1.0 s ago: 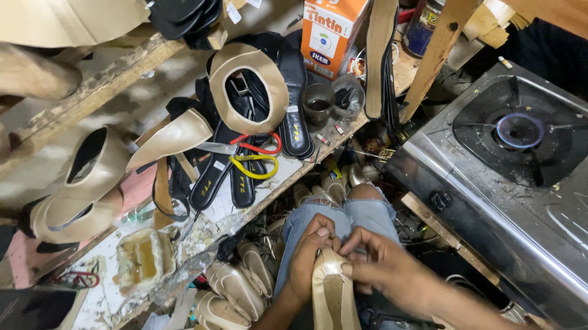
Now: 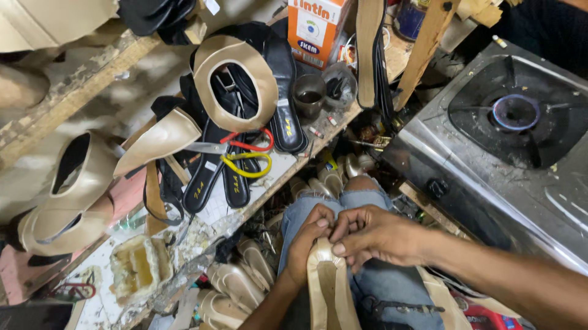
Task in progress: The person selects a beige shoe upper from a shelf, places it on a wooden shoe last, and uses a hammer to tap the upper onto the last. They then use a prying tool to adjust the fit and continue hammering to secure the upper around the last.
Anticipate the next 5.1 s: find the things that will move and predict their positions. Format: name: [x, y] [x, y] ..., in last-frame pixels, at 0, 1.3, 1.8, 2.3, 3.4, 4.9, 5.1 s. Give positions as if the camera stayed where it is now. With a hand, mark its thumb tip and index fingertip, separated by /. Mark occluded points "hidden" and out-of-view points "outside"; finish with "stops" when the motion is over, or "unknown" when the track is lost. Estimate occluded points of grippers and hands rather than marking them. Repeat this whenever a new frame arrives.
left hand: [319, 220]/[328, 224] [304, 217]/[319, 224] [301, 221]/[314, 226] [300, 218]/[316, 223] [301, 216]/[317, 222] [325, 233]/[336, 228] [321, 237]/[335, 221]
right hand: [338, 248]/[337, 241] [339, 268]/[334, 250] [330, 270]/[334, 257] [336, 253]/[329, 246] [336, 259]/[327, 243] [344, 241]/[336, 236] [340, 240]/[336, 236]

